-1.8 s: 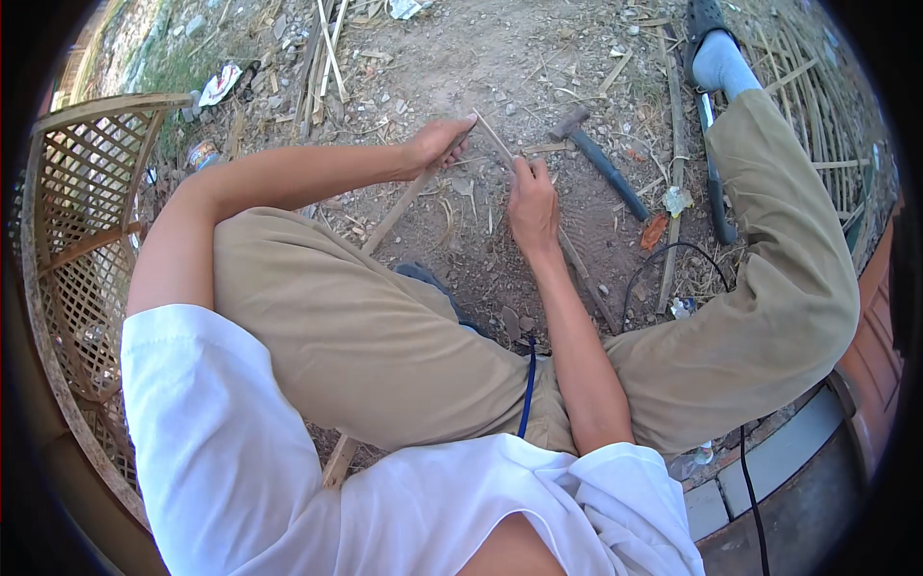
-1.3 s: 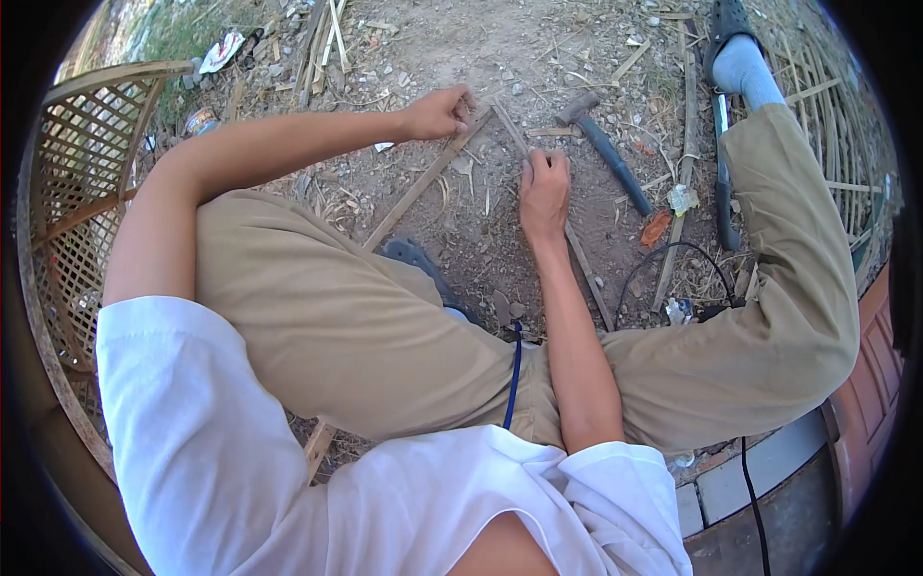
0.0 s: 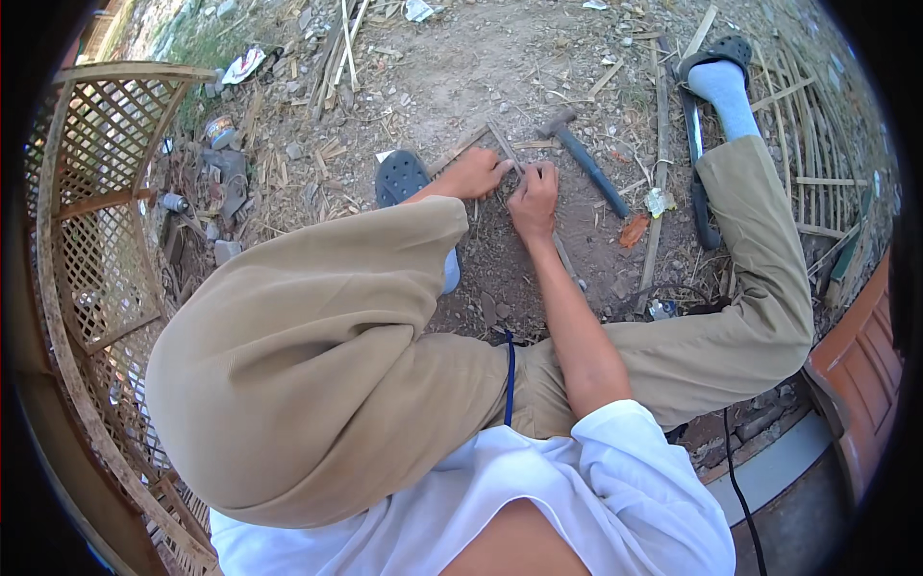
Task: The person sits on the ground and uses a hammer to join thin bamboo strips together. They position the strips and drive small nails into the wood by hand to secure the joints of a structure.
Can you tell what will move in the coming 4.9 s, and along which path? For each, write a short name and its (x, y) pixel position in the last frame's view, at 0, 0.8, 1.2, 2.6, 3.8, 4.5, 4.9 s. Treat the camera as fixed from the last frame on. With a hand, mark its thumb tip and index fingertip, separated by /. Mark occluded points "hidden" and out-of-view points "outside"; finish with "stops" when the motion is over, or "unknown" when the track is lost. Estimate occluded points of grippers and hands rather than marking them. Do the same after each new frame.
hammer with dark handle: (588, 164) (571, 149) (563, 152) (523, 126) (508, 137) (518, 125) (527, 129)
thin greyish bamboo strip: (560, 251) (543, 222) (547, 221) (551, 225) (555, 238) (548, 221) (552, 225)
right hand: (524, 180)/(521, 166) (584, 177)/(589, 156) (553, 171)/(563, 168) (539, 157)/(549, 144) (531, 173)/(539, 162) (548, 158)/(548, 144) (550, 165)/(553, 152)

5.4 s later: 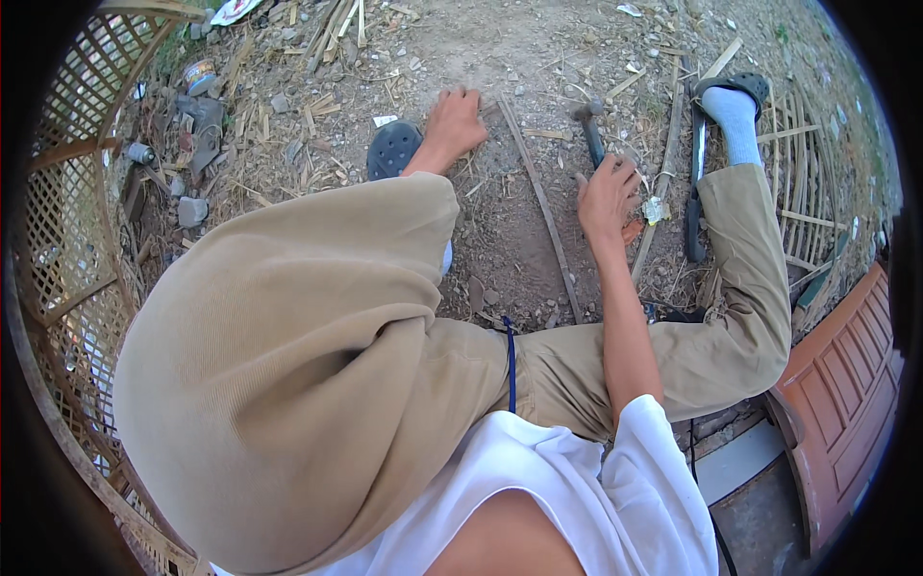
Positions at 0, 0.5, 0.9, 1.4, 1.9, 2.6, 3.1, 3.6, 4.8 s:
flat tan bamboo strip: (487, 108) (429, 100) (242, 52) (146, 245) (180, 122) (414, 199) (419, 206) stops
thin greyish bamboo strip: (545, 210) (557, 98) (683, 114) (881, 229) (512, 38) (360, 50) (406, 61) stops
pale narrow bamboo stick: hidden (335, 13) (335, 13) (335, 13) (335, 13) (335, 13) (335, 13) (335, 13) outside
left hand: (478, 119)/(474, 101) (513, 38)/(512, 34) unknown
right hand: (590, 173)/(609, 157) (562, 132)/(565, 120) (628, 22)/outside unknown

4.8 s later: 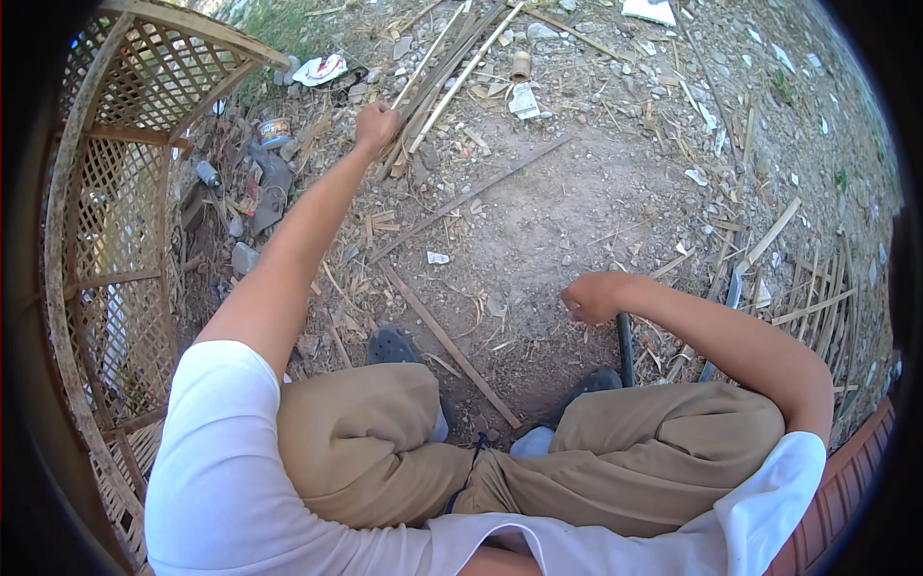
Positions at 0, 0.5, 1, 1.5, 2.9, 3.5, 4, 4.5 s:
pale narrow bamboo stick: (430, 55) (373, 79) (396, 61) (391, 81) stops
short weathered bamboo piece: hidden hidden hidden (413, 120) (376, 208) (362, 182) (350, 161) (350, 161)
left hand: (393, 112)/(390, 115) (354, 138)/(359, 151) (383, 129)/(371, 118) (399, 136)/(394, 128) (369, 237)/(374, 248) (427, 227)/(427, 240) (343, 132)/(339, 129) (318, 195)/(309, 190)
right hand: (578, 316)/(581, 313) (556, 303)/(556, 296) (538, 282)/(541, 276) (541, 286)/(545, 280) (549, 297)/(551, 290) (742, 381)/(742, 382) (763, 390)/(762, 392) (780, 385)/(778, 389)

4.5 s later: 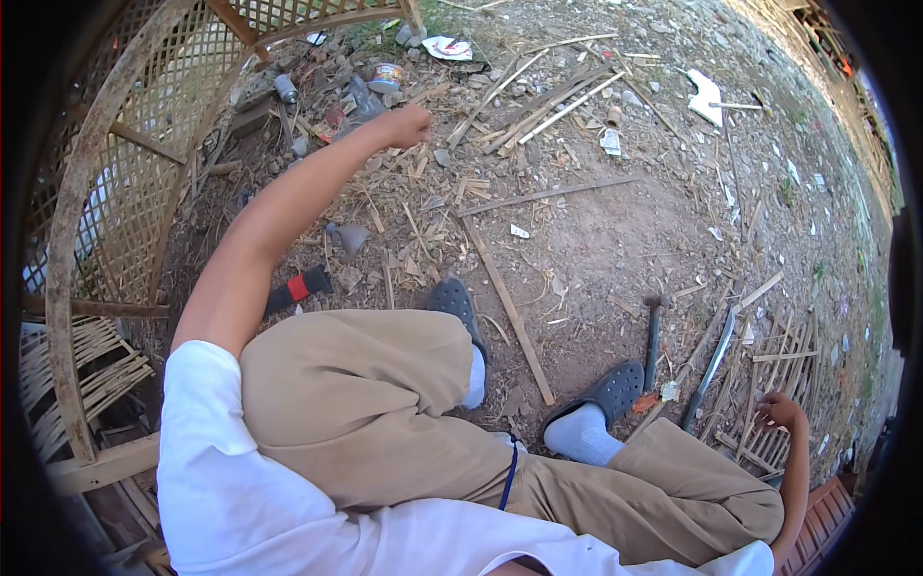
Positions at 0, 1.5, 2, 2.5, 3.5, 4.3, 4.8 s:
flat tan bamboo strip: (509, 310) (502, 318) (506, 292) (577, 260) (572, 267) (570, 303) (568, 329)
thin greyish bamboo strip: (548, 194) (563, 193) (552, 165) (538, 102) (561, 167) (561, 223) (564, 253)
left hand: (426, 142)/(417, 134) (479, 216)/(480, 205) (494, 177)/(475, 175) (484, 139)/(476, 160) (488, 209)/(478, 223) (491, 276)/(479, 282) (502, 283)/(491, 300)
right hand: (761, 406)/(758, 411) (658, 338)/(659, 335) (633, 325)/(632, 320) (628, 326)/(637, 288) (666, 319)/(661, 275) (673, 323)/(656, 266) (653, 314)/(641, 253)

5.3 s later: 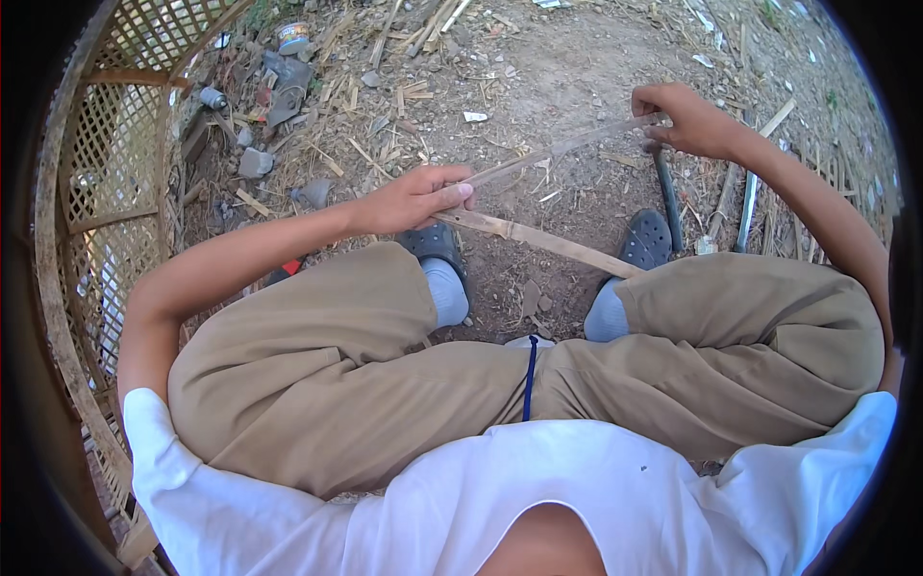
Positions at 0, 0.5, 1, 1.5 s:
thin greyish bamboo strip: (562, 145) (564, 167) (554, 159) (550, 158)
left hand: (472, 190)/(468, 210) (452, 245)/(452, 245) (459, 250)/(440, 260) (468, 239)/(433, 250)
right hand: (648, 132)/(646, 116) (637, 150)/(639, 143) (620, 142)/(620, 133) (634, 136)/(648, 132)

